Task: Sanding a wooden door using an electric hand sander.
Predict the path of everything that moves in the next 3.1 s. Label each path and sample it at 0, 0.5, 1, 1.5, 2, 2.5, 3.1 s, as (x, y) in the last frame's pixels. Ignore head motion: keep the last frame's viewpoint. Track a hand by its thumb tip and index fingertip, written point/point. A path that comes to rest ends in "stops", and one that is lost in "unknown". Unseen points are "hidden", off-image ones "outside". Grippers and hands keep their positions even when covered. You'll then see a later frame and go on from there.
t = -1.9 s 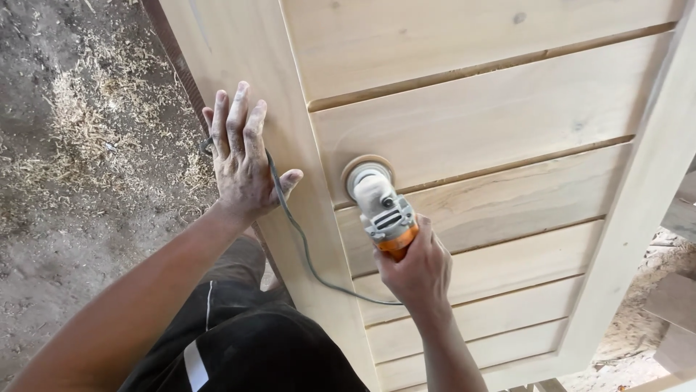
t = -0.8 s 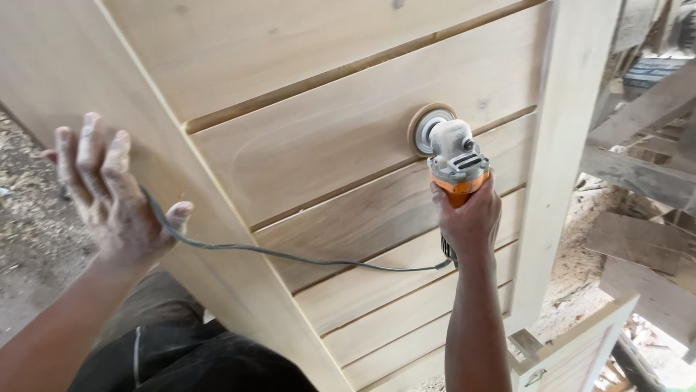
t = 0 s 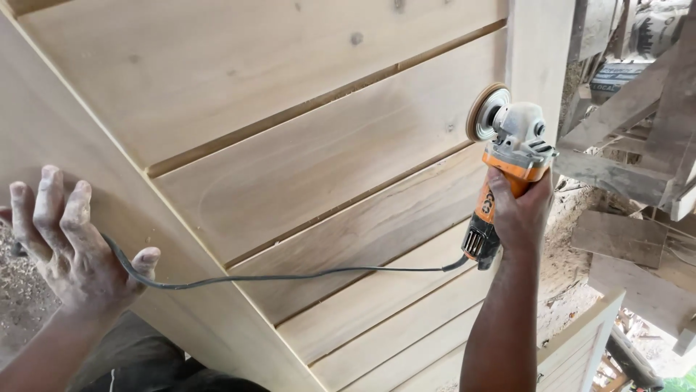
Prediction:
orange and grey corded electric sander: (511, 161) (504, 149) (432, 180) (283, 239) (486, 119) (293, 228) (369, 361)
left hand: (154, 245)/(86, 188) (153, 247)/(89, 185) (146, 252)/(83, 185) (138, 263)/(74, 191) (146, 254)/(82, 186) (146, 266)/(84, 194) (153, 253)/(70, 198)
right hand: (491, 169)/(523, 150) (486, 156)/(516, 147) (418, 199)/(456, 183) (294, 275)/(320, 232) (451, 122)/(486, 118) (292, 269)/(330, 232) (355, 361)/(357, 346)

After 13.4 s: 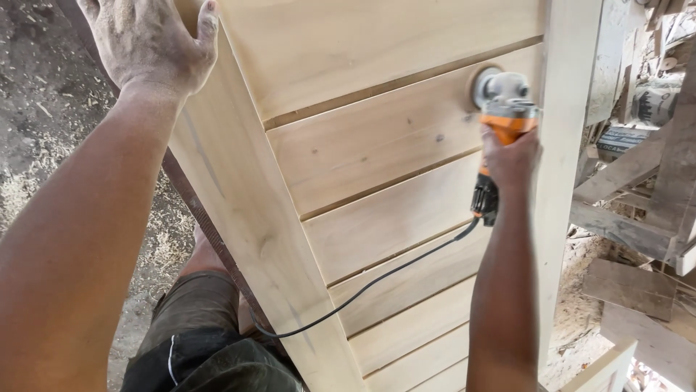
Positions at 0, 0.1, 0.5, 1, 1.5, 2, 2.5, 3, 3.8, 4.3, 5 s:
orange and grey corded electric sander: (503, 122) (521, 123) (462, 175) (350, 187) (409, 153) (307, 135) (288, 72) (320, 49) outside outside (560, 0)
right hand: (481, 131)/(513, 121) (499, 128)/(530, 126) (443, 185)/(474, 179) (344, 212)/(375, 195) (391, 166)/(423, 162) (291, 173)/(338, 150) (265, 105)/(316, 92) (299, 89)/(349, 58) (461, 13)/outside outside (536, 11)/(567, 11)

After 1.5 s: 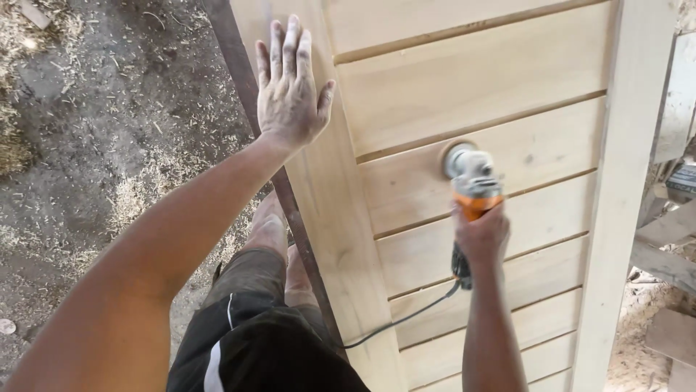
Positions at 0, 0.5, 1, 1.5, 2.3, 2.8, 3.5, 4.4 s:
orange and grey corded electric sander: (474, 189) (392, 171) (387, 123) (413, 106) (554, 62) (615, 52) (626, 65) (618, 106)
left hand: (331, 80)/(296, 27) (371, 200)/(364, 204) (388, 156)/(380, 171) (414, 119)/(415, 126) (419, 107)/(418, 45) (418, 106)/(410, 50) (420, 106)/(412, 46) (421, 102)/(413, 42)
right hand: (458, 200)/(487, 198) (376, 200)/(416, 185) (367, 148)/(406, 139) (394, 137)/(436, 114) (532, 78)/(566, 67) (590, 62)/(622, 57) (601, 74)/(632, 74) (597, 106)/(618, 106)

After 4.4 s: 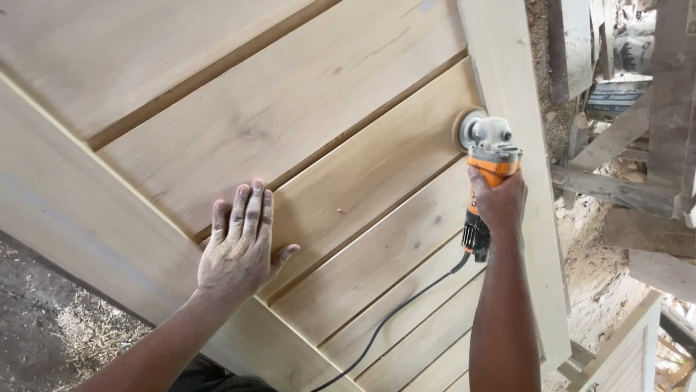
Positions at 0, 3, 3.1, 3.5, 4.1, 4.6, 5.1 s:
orange and grey corded electric sander: (489, 162) hidden hidden (355, 274) (294, 265) (267, 264) (302, 299)
left hand: (296, 244)/(264, 190) (232, 373)/(251, 350) (189, 367)/(201, 348) (178, 289)/(178, 284) (276, 311)/(288, 295) (268, 298)/(283, 284) (303, 332)/(315, 310)

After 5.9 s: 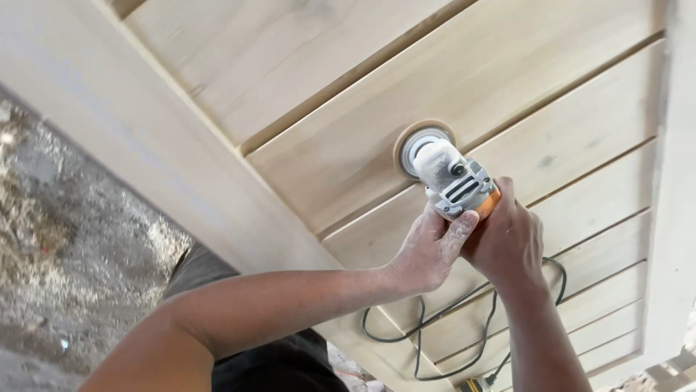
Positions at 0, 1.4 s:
orange and grey corded electric sander: (456, 183) outside
left hand: (474, 217)/(474, 198) outside/(665, 32)
right hand: (447, 217)/(490, 192) (622, 38)/(683, 7)

